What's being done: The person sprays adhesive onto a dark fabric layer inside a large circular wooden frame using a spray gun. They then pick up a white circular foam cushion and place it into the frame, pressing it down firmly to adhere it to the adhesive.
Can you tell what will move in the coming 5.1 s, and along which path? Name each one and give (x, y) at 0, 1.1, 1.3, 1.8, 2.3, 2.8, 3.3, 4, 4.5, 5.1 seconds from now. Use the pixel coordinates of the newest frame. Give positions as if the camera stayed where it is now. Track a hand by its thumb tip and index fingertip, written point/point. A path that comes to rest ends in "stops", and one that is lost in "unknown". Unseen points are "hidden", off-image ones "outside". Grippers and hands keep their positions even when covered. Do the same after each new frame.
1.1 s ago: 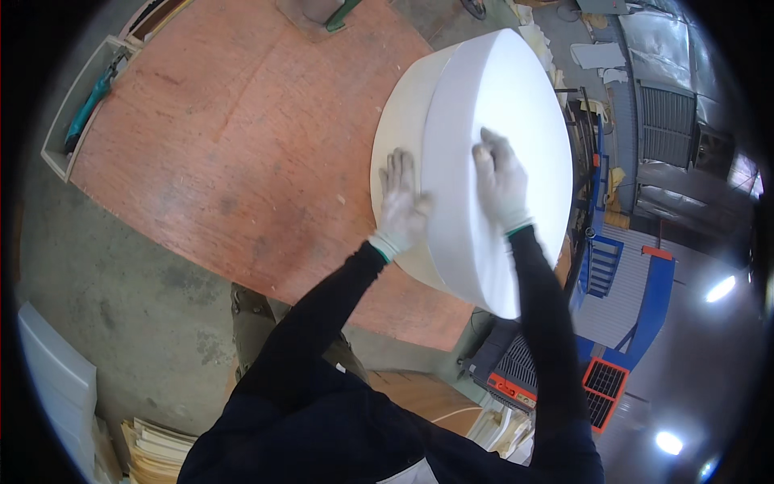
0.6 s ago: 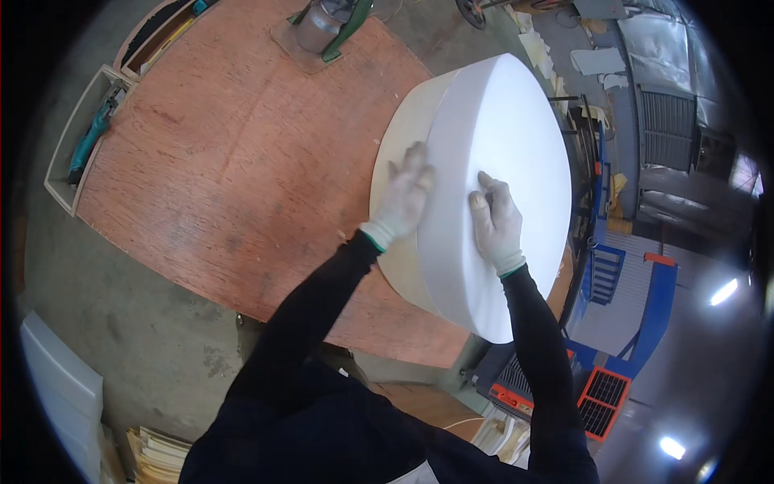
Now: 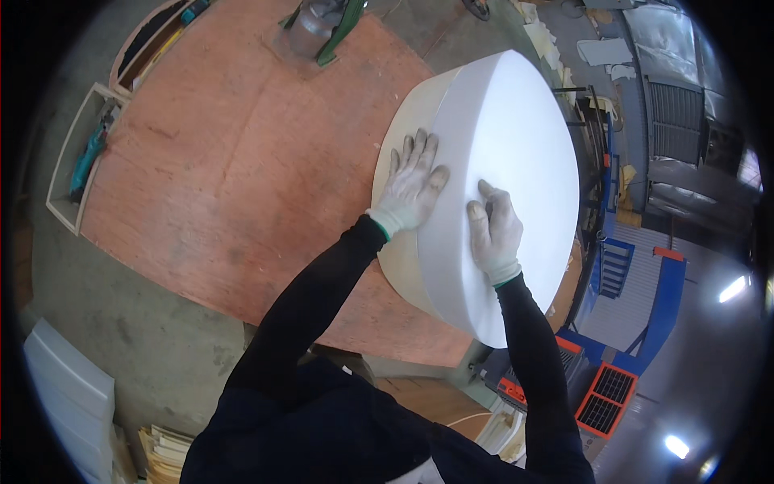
white round foam cushion: (502, 194) (491, 193) (495, 190) (481, 219) (481, 216) (479, 198) stops
left hand: (432, 167)/(428, 137) (438, 34)/(436, 55) (484, 44)/(459, 39) (505, 146)/(517, 115) (491, 232)/(513, 197) (490, 319)/(530, 285) (471, 318)/(502, 306) (528, 283)/(546, 264) (498, 312)/(537, 297) (513, 305)/(523, 295)
right hand: (472, 204)/(484, 193) (456, 208)/(469, 190) (461, 209)/(473, 190) (554, 259)/(574, 245) (559, 288)/(567, 273) (545, 318)/(543, 299) (420, 401)/(414, 395) (473, 369)/(469, 364) (483, 351)/(478, 349) (494, 324)/(489, 323)

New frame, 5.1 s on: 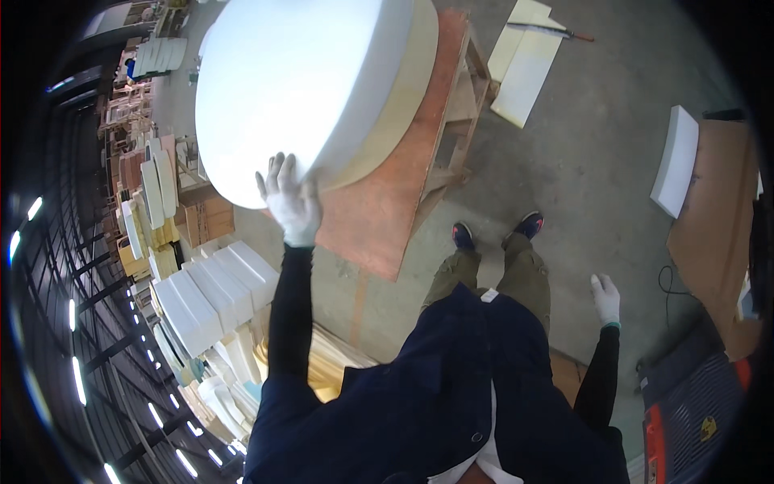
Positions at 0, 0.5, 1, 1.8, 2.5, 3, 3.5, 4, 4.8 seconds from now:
left hand: (319, 173)/(284, 154) (314, 59)/(304, 43) outside outside (218, 39)/(202, 42) (210, 74)/(191, 105) (247, 84)/(233, 116) (245, 75)/(235, 109) (265, 55)/(253, 81)
right hand: (595, 276)/(598, 275) (613, 239)/(617, 237) (630, 110)/(633, 111) outside outside (172, 28)/(150, 38) (210, 136)/(195, 157) (246, 203)/(248, 233) (267, 59)/(250, 89)

